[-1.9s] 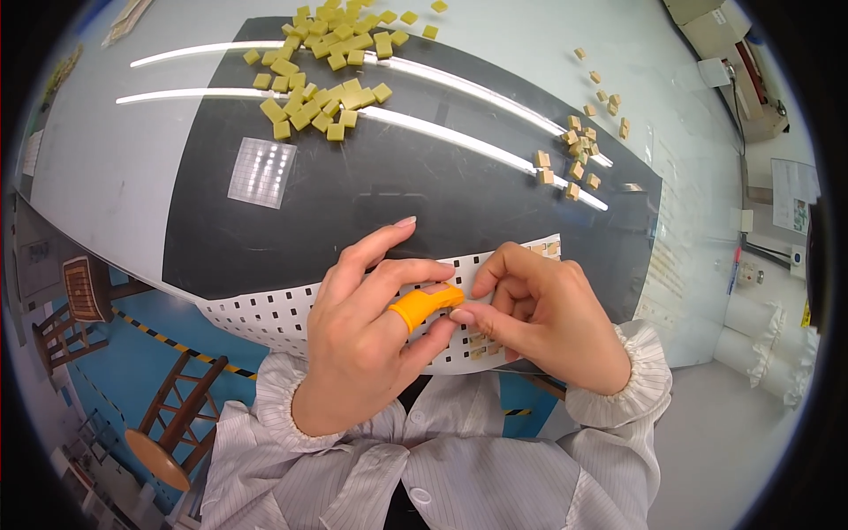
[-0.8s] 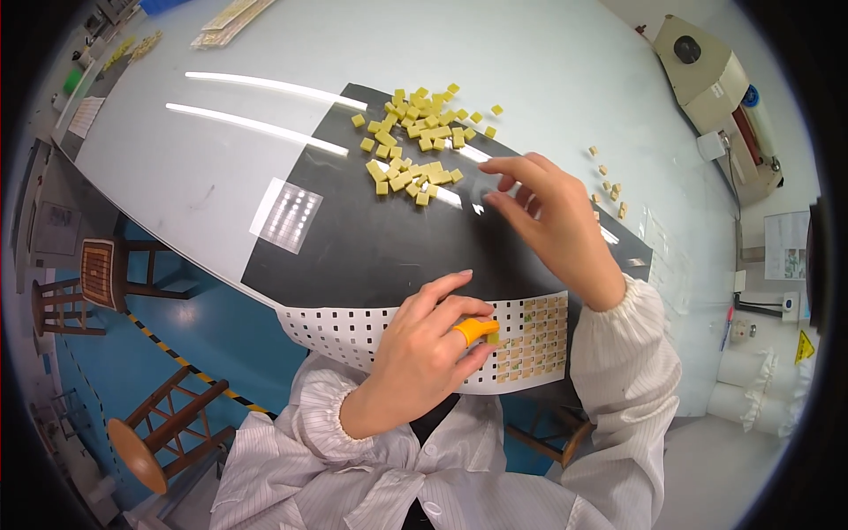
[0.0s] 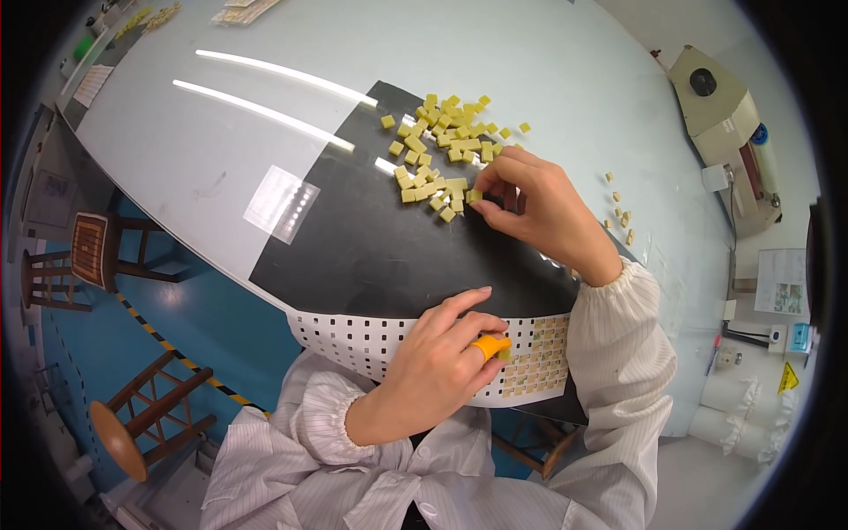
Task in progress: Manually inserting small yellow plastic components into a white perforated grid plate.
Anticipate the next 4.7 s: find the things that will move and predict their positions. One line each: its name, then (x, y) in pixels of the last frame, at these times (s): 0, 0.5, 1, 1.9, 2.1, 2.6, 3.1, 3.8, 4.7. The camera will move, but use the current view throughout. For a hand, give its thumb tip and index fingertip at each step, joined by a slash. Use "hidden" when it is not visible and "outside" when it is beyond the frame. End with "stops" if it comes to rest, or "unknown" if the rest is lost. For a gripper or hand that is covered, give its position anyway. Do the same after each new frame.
small yellow block: (473, 196) (463, 202) (460, 201) (463, 216) (464, 216) (454, 216) (472, 231) (510, 353) (505, 355)
right hand: (483, 205)/(485, 192) (473, 210)/(477, 198) (472, 208)/(468, 192) (467, 230)/(474, 213) (467, 229)/(475, 213) (460, 228)/(461, 210) (480, 243)/(478, 226) (518, 363)/(515, 346) (511, 366)/(513, 344)

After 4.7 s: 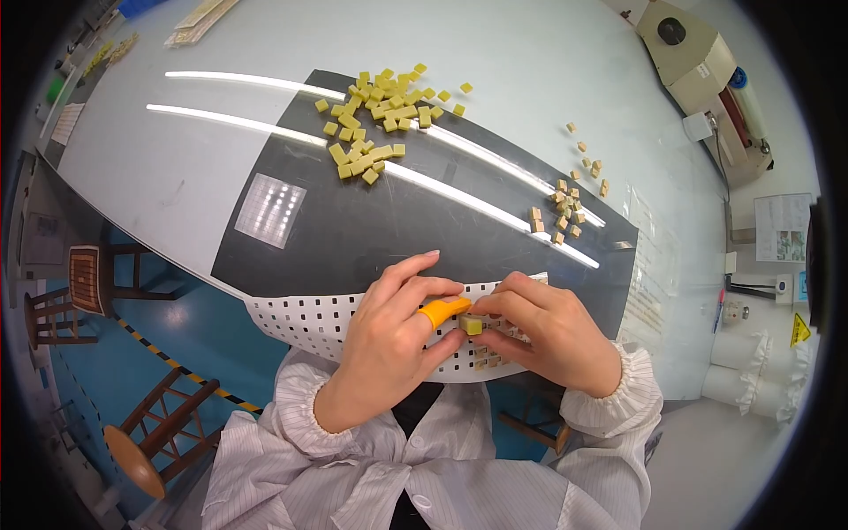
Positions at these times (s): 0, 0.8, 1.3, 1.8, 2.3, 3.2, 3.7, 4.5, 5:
left hand: (453, 333)/(454, 307) (461, 348)/(465, 315) (457, 338)/(461, 314) (453, 340)/(460, 315) stops
right hand: (485, 338)/(481, 313) (496, 346)/(493, 332) (507, 341)/(494, 329) (490, 341)/(492, 328) (496, 334)/(504, 328) (488, 342)/(494, 334) (495, 324)/(500, 329) (485, 328)/(488, 335) (480, 333)/(491, 331)

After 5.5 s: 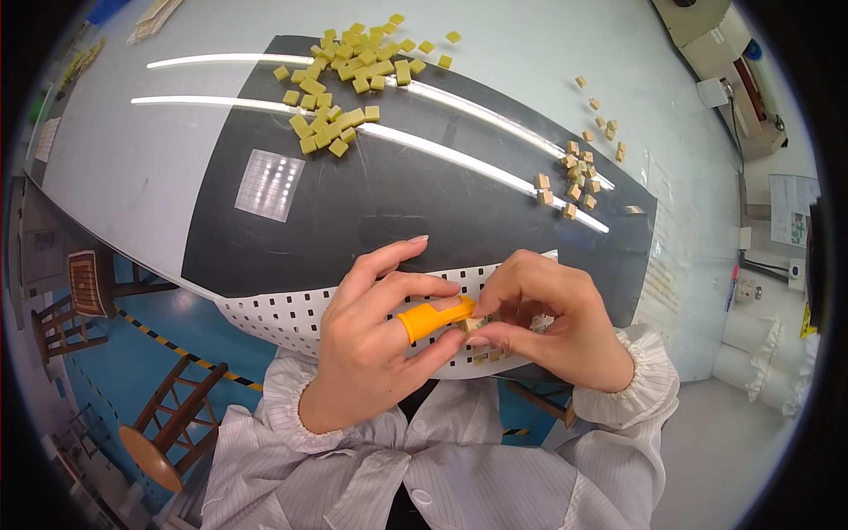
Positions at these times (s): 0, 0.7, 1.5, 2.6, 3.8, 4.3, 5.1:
small yellow block: (473, 323) (473, 324) (474, 325) (473, 327) (566, 229) stops
right hand: (476, 336)/(487, 314) (508, 317)/(517, 305) (509, 317)/(517, 317) (485, 322)/(490, 325) (490, 345)/(495, 330) (487, 341)/(500, 331) (481, 318)/(489, 325)

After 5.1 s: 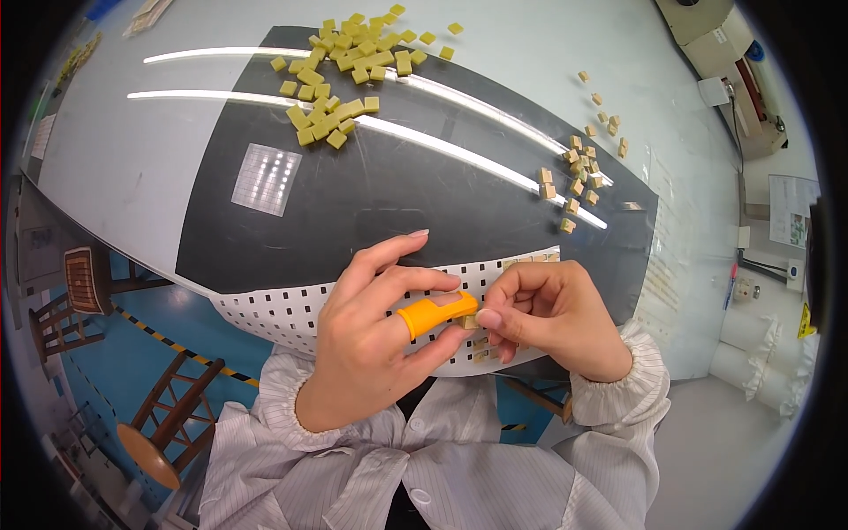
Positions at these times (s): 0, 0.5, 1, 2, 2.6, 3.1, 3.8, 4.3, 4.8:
right hand: (481, 315)/(489, 322) (481, 319)/(489, 323) (467, 328)/(486, 317) (504, 324)/(511, 312) (505, 333)/(515, 323) (495, 316)/(506, 323) (483, 317)/(489, 323) (473, 322)/(487, 323) (511, 332)/(522, 311)

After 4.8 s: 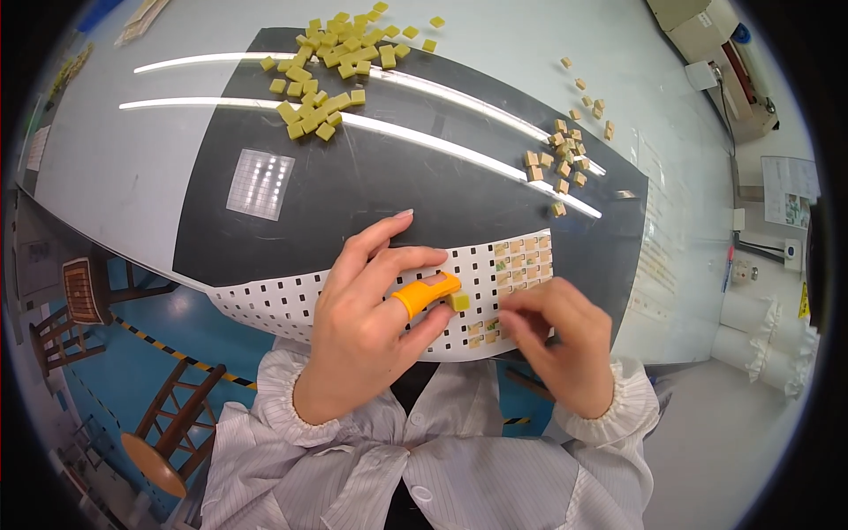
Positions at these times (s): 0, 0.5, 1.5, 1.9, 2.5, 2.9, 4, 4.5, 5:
small yellow block: (460, 302) (463, 318) stops
left hand: (431, 308)/(443, 285) (431, 322)/(444, 300) (442, 328)/(450, 308) (443, 331)/(451, 310) (443, 330)/(452, 310) (440, 328)/(445, 307) (442, 323)/(442, 305) (441, 325)/(445, 305) (442, 326)/(450, 305)
right hand: (507, 316)/(517, 294) (488, 338)/(493, 326) (478, 326)/(487, 324) (477, 325)/(486, 322) (473, 326)/(488, 322) (470, 329)/(477, 312) (484, 352)/(496, 345) (484, 323)/(491, 325) (478, 318)/(485, 324)

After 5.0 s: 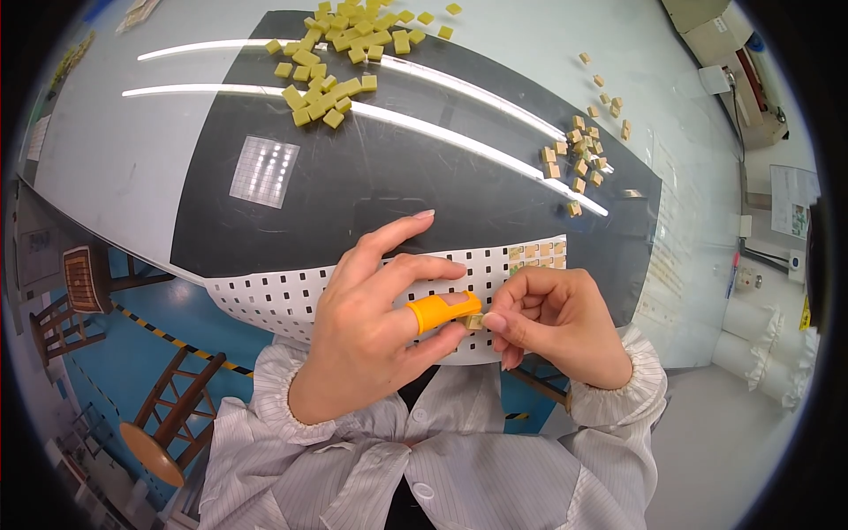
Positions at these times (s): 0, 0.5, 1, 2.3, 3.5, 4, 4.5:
white perforated sheet with adhesive tabs: (309, 301) (309, 301) (309, 301) (388, 274) (372, 273) stops
right hand: (487, 318)/(495, 324) (486, 320)/(498, 324) (479, 331)/(496, 328) (505, 317)/(511, 306) (494, 325)/(501, 327) (492, 324)/(499, 327) (484, 325)/(501, 317)

